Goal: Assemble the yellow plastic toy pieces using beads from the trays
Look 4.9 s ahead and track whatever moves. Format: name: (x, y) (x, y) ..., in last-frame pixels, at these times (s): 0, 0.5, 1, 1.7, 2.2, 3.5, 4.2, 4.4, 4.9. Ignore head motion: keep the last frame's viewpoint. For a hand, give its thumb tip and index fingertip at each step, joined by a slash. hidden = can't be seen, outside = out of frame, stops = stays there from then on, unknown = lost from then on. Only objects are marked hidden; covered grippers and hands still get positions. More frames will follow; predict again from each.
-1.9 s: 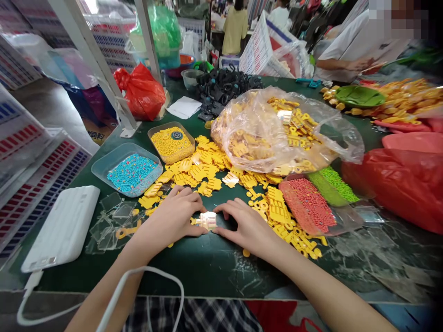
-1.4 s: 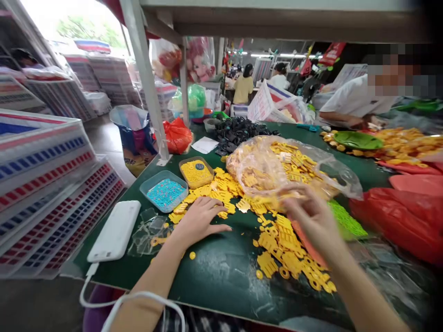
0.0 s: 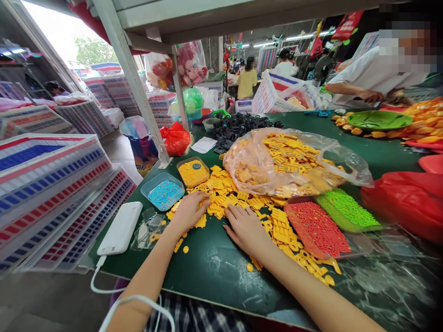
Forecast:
left hand: (210, 201)/(210, 198) (213, 179)/(218, 176) (241, 193)/(238, 196) (253, 215)/(256, 214) (265, 235)/(264, 221) (214, 221)/(219, 227) (219, 226)/(222, 225) (219, 227)/(221, 229) (172, 188)/(174, 188)
right hand: (225, 223)/(224, 214) (226, 222)/(225, 209) (217, 242)/(218, 244) (213, 272)/(216, 273) (213, 275)/(219, 278) (221, 241)/(220, 232) (225, 235)/(224, 236) (225, 235)/(223, 236) (222, 239)/(225, 243)

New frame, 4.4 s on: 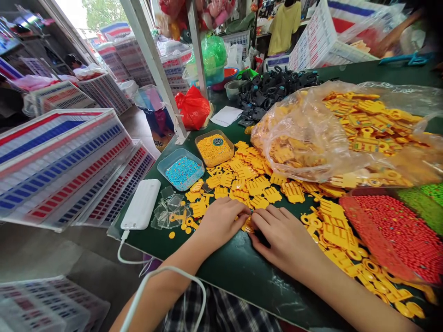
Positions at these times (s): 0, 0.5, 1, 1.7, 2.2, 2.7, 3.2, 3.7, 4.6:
yellow plastic toy piece with ring handle: (247, 224) (243, 222) (242, 223) (242, 223) (243, 223) (242, 223) (245, 223) (246, 226) (245, 234)
left hand: (246, 215)/(248, 217) (190, 167)/(192, 166) (193, 172)/(189, 168) (191, 182)/(187, 183) (187, 183)/(188, 180) (191, 178)/(187, 180) (229, 185)/(224, 190) (253, 220)/(246, 219) (257, 229)/(252, 227)
right hand: (255, 227)/(252, 227) (250, 230)/(255, 235) (250, 228)/(254, 234) (250, 228)/(255, 235) (248, 228)/(254, 233) (248, 229)/(254, 234) (248, 233)/(258, 221) (250, 235)/(257, 227) (248, 243)/(254, 231)

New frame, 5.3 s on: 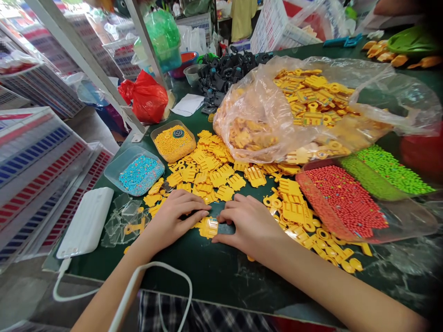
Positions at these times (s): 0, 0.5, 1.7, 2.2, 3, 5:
left hand: (208, 213)/(210, 213) (212, 225)/(212, 213) (164, 146)/(163, 149) (171, 153)/(170, 151) (216, 226)/(221, 223) (363, 216)/(369, 213)
right hand: (212, 242)/(218, 226) (212, 241)/(219, 226) (214, 239)/(219, 229) (213, 239)/(220, 228) (216, 233)/(220, 228) outside

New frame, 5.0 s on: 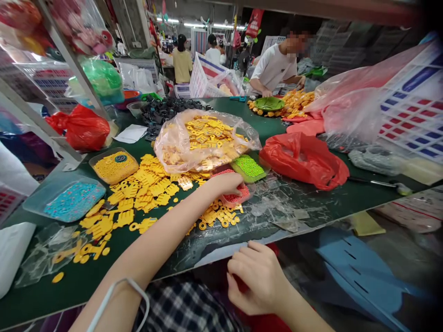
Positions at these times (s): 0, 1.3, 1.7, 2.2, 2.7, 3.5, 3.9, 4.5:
left hand: (239, 194)/(242, 192) (148, 203)/(149, 201) (146, 227)/(152, 228) (151, 229)/(157, 228) (137, 220)/(140, 223) (102, 258)/(109, 258) (202, 183)/(196, 187) (146, 222)/(148, 217)
right hand: (233, 266)/(230, 277) (242, 166)/(245, 163) (205, 192)/(205, 192) (148, 243)/(148, 247) (148, 243)/(148, 249) (145, 247)/(147, 248) (145, 247)/(143, 249) (150, 247)/(148, 248)

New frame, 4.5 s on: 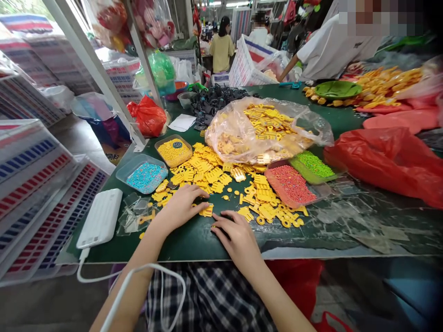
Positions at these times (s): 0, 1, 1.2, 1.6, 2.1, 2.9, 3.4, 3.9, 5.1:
left hand: (208, 204)/(207, 199) (205, 206)/(205, 206) (206, 207)/(206, 205) (204, 204)/(205, 204) (205, 206)/(206, 208) (202, 206)/(204, 205) (208, 206)/(206, 193) (210, 208)/(211, 197) (213, 212)/(216, 202)
right hand: (213, 227)/(210, 228) (207, 216)/(204, 216) (206, 216)/(204, 215) (211, 214)/(207, 212) (205, 216)/(202, 216) (279, 194)/(272, 196) (363, 174)/(353, 179) (345, 207)/(350, 200) (209, 199)/(216, 196)

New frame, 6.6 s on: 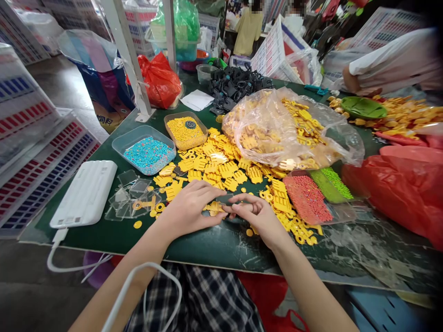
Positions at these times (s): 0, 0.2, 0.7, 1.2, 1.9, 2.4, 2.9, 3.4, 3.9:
yellow plastic toy piece with ring handle: (214, 208) (216, 209) (218, 209) (216, 210) (217, 209) (216, 210) (246, 217) hidden hidden
small clear plastic cover: (228, 207) (221, 208) (221, 208) (219, 210) (219, 209) (219, 210) (249, 217) hidden hidden
left hand: (223, 209)/(227, 198) (218, 215)/(222, 202) (222, 218)/(222, 203) (217, 220)/(218, 202) (216, 213)/(218, 203) (219, 217)/(214, 207) (227, 224)/(237, 203) (209, 194)/(211, 187) (272, 200)/(269, 195)
right hand: (229, 205)/(225, 202) (224, 215)/(225, 194) (223, 217)/(221, 201) (224, 218)/(221, 203) (223, 218)/(221, 204) (222, 218)/(222, 204) (255, 215)/(253, 208) (318, 154)/(308, 157) (283, 205)/(285, 206)

